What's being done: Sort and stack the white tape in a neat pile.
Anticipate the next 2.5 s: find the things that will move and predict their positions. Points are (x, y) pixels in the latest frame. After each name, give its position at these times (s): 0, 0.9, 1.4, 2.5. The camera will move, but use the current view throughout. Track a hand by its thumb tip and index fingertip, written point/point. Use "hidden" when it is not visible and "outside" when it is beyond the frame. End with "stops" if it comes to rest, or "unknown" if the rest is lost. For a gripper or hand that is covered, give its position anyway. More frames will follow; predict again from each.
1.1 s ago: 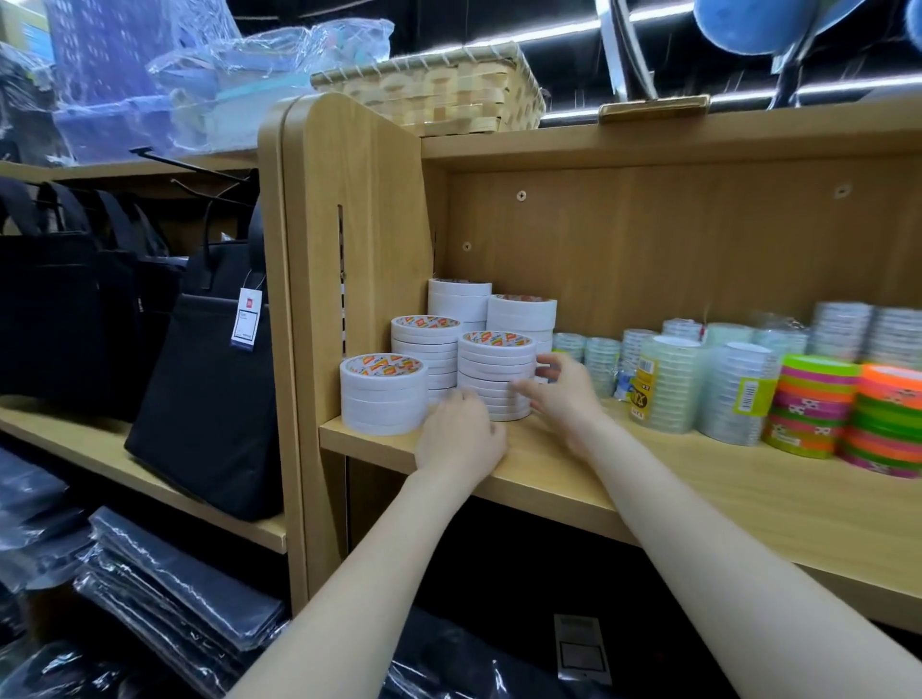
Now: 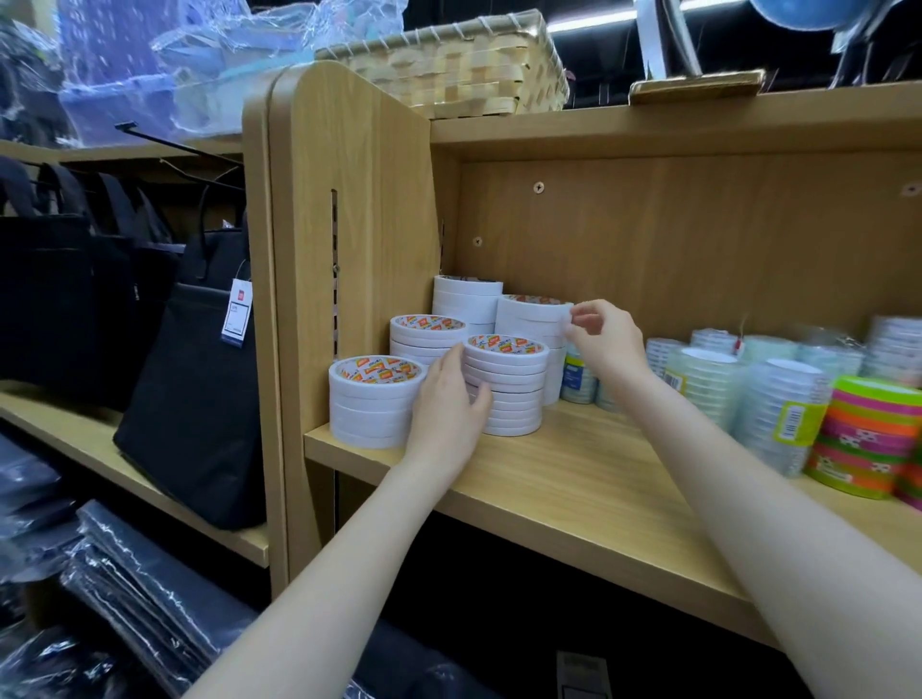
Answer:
left hand: (481, 382)/(462, 343) (471, 388)/(465, 350) (459, 406)/(473, 404) (487, 384)/(479, 382)
right hand: (568, 320)/(569, 310) (549, 319)/(558, 327) (538, 375)/(531, 356) (515, 398)/(533, 370)

